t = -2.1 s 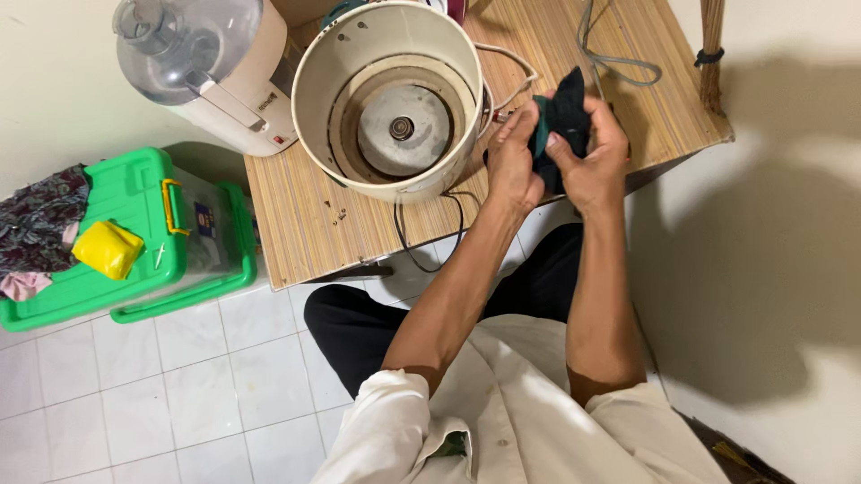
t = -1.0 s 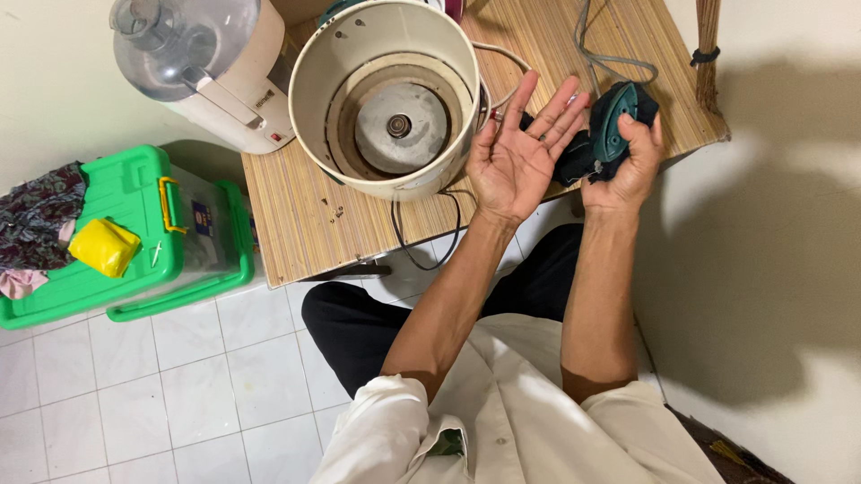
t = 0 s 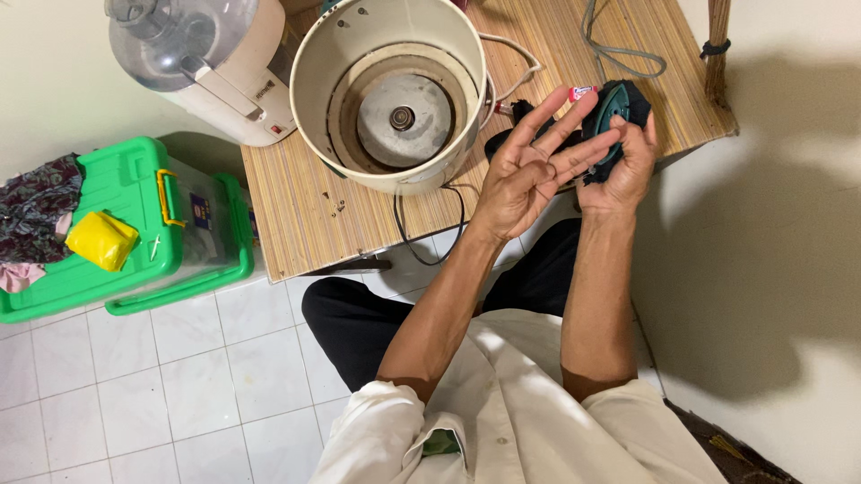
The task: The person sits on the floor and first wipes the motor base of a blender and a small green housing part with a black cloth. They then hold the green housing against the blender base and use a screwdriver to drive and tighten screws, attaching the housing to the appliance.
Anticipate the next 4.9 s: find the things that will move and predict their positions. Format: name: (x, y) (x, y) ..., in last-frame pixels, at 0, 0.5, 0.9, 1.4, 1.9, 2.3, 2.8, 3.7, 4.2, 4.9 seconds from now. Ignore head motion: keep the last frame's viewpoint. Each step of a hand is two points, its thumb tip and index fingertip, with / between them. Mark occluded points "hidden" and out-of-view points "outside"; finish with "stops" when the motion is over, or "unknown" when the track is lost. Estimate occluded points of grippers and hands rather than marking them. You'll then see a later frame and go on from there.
green plastic handle housing: (608, 128) (603, 130) (552, 128) (527, 138) (530, 142) (535, 156) (528, 156) (530, 184) (520, 176) (518, 159)
black cloth: (576, 141) (554, 143) (576, 125) (554, 143) (543, 174) (589, 165) (551, 167) (554, 134) (568, 147) (544, 189)
left hand: (555, 179)/(565, 89) (543, 208)/(551, 188) (553, 148)/(546, 112) (514, 127)/(531, 116) (505, 134)/(531, 140) (520, 126)/(548, 124) (521, 129)/(543, 118) (523, 146)/(540, 142) (504, 139)/(519, 142) (497, 144)/(502, 125)
right hand: (617, 121)/(626, 98) (611, 128)/(622, 94) (617, 118)/(587, 99) (546, 131)/(563, 127) (538, 174)/(539, 160) (584, 159)/(596, 149) (537, 159)/(555, 154) (553, 119)/(572, 121) (577, 119)/(593, 122) (532, 206)/(543, 191)

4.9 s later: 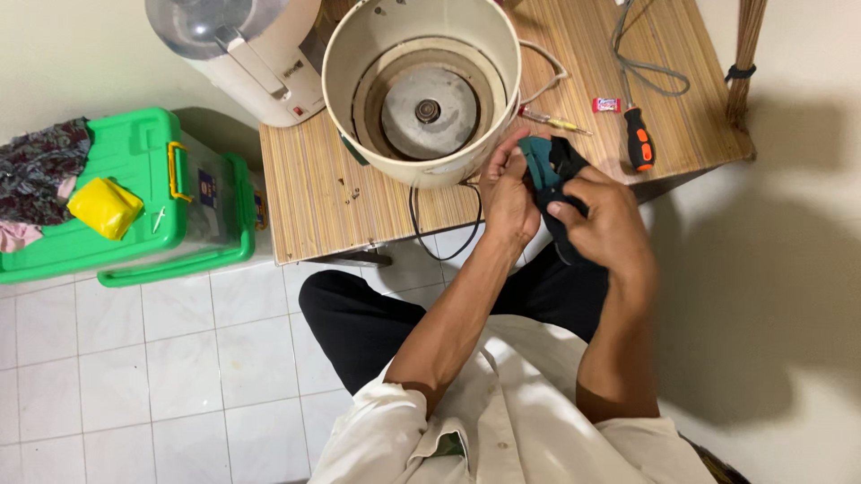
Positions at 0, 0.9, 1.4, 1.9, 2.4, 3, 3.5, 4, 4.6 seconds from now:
green plastic handle housing: (540, 164) (521, 208) (497, 246) (397, 255) (444, 254) (454, 238) (400, 246) (332, 239) (411, 205)
black cloth: (566, 195) (560, 154) (578, 107) stops
black and orange screwdriver: (635, 125) (635, 125) (635, 125) (635, 125) (629, 123) (565, 171) (443, 244) (361, 229) (459, 188)
left hand: (520, 147)/(527, 129) (513, 191)/(525, 185) (484, 233)/(498, 224) (394, 244)/(396, 233) (456, 248)/(455, 238) (436, 228)/(453, 204) (376, 234)/(394, 215) (318, 244)/(317, 234) (369, 209)/(378, 197)
right hand: (551, 211)/(564, 197) (584, 111)/(601, 115) (547, 151)/(551, 143) (535, 163)/(543, 169) (628, 133)/(641, 120) (569, 192)/(558, 188) (426, 252)/(440, 254) (343, 242)/(346, 228) (426, 202)/(439, 180)

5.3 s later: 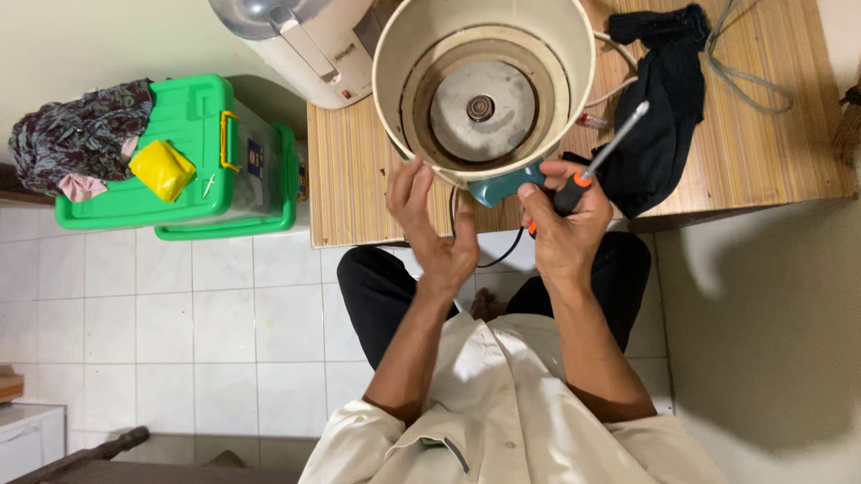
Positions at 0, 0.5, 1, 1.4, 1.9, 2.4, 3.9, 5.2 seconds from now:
green plastic handle housing: (506, 186) (507, 180) (508, 166) (499, 127) (492, 163) (506, 177) (511, 171) (509, 136)
black and orange screwdriver: (584, 179) (585, 172) (589, 171) (582, 139) (553, 163) (551, 181) (392, 207) (515, 267)
left hand: (464, 204)/(433, 171) (504, 208)/(477, 154) (495, 200)/(491, 149) (493, 165)/(486, 107) (484, 204)/(486, 143) (479, 191)/(489, 156) (486, 184)/(492, 157) (482, 147)/(493, 123)
right hand: (526, 189)/(544, 171) (525, 181)/(545, 164) (536, 173)/(546, 148) (522, 146)/(547, 117) (498, 162)/(532, 141) (506, 175)/(540, 155) (397, 215)/(406, 208) (487, 284)/(486, 283)

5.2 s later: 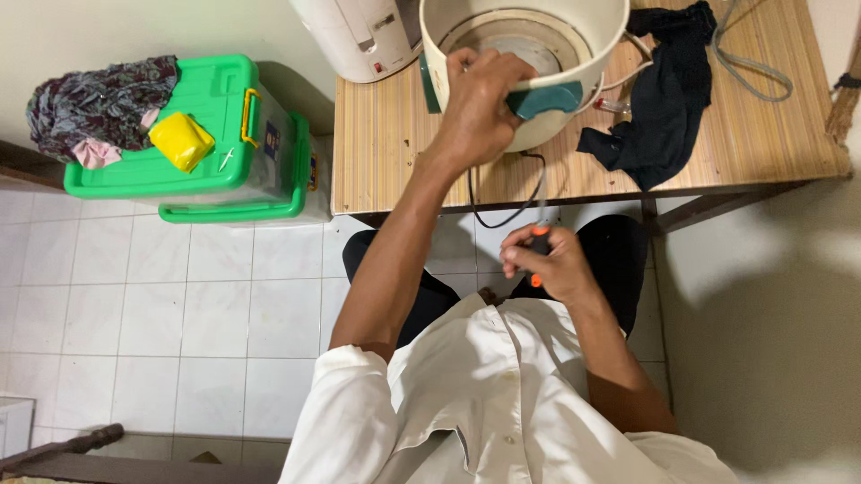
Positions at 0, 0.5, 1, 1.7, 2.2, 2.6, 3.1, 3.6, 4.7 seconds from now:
green plastic handle housing: (545, 100) (549, 52) (540, 89) (536, 126) (542, 145) (533, 190) (539, 170) (534, 150) (526, 143)
black and orange screwdriver: (541, 231) (624, 97) (605, 115) (611, 142) (614, 153) (598, 184) (575, 182) (572, 160) (580, 139)
cream round appliance body: (522, 46) (521, 44) (513, 55) stops
left hand: (517, 112)/(532, 84) (532, 76)/(533, 51) (520, 112)/(541, 62) (526, 153)/(524, 113) (532, 176)/(529, 134) (518, 209)/(523, 184) (505, 192)/(524, 146) (503, 176)/(510, 127) (541, 136)/(549, 115)
right hand: (510, 252)/(509, 251) (575, 94)/(573, 93) (555, 115)/(557, 110) (562, 138)/(559, 137) (556, 147)/(568, 150) (542, 192)/(560, 162) (541, 163)/(561, 145) (536, 145)/(556, 124) (536, 138)/(563, 125)

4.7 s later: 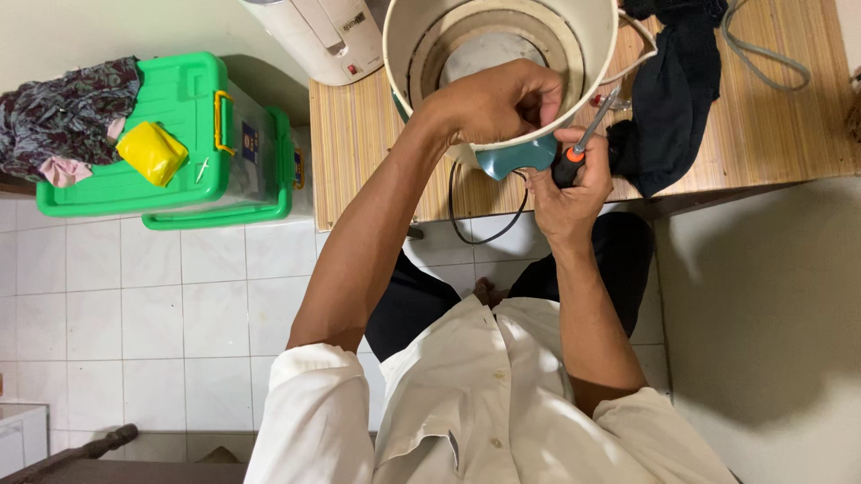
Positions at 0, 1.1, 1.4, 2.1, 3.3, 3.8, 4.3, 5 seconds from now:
black and orange screwdriver: (576, 153) (561, 159) (553, 147) (557, 145) (568, 147) (565, 147) (558, 153) (557, 152)
cream round appliance body: (500, 56) (501, 55) (500, 54) (508, 58) (518, 62) (514, 55) (506, 65) (501, 64)
left hand: (533, 149)/(541, 126) (527, 133)/(529, 110) (513, 135)/(540, 114) (384, 160)/(382, 156) (373, 158)/(374, 157) (524, 100)/(522, 99) (523, 133)/(535, 124) (518, 143)/(530, 133)
right hand: (528, 152)/(557, 137) (536, 151)/(577, 116) (528, 147)/(543, 108) (536, 141)/(540, 114) (523, 149)/(549, 122) (529, 140)/(549, 118) (514, 143)/(542, 122) (510, 149)/(541, 117)

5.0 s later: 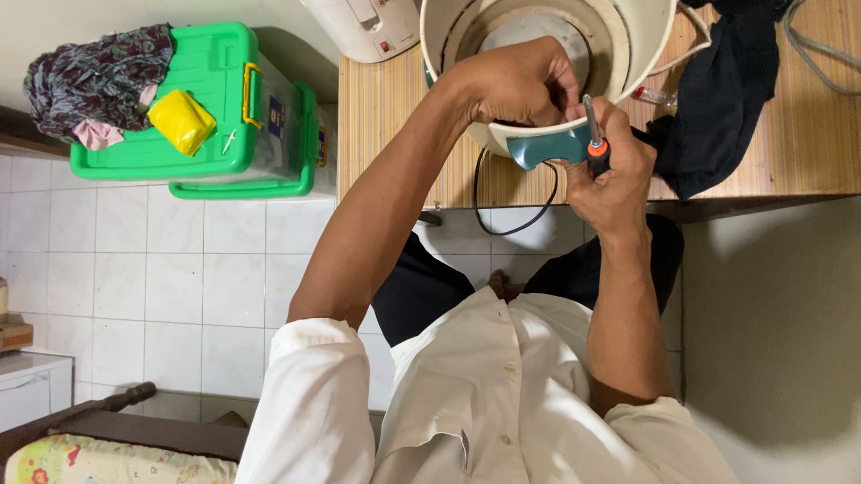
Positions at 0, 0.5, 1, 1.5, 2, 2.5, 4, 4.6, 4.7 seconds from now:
left hand: (555, 134)/(569, 125) (556, 135)/(562, 130) (546, 131)/(558, 129) (553, 135)/(562, 134) (556, 133)/(551, 126) unknown
right hand: (547, 140)/(584, 107) (553, 141)/(585, 101) (556, 138)/(580, 105) (565, 144)/(581, 109) (565, 143)/(579, 104) (565, 139)/(579, 109) (564, 146)/(580, 108) stops

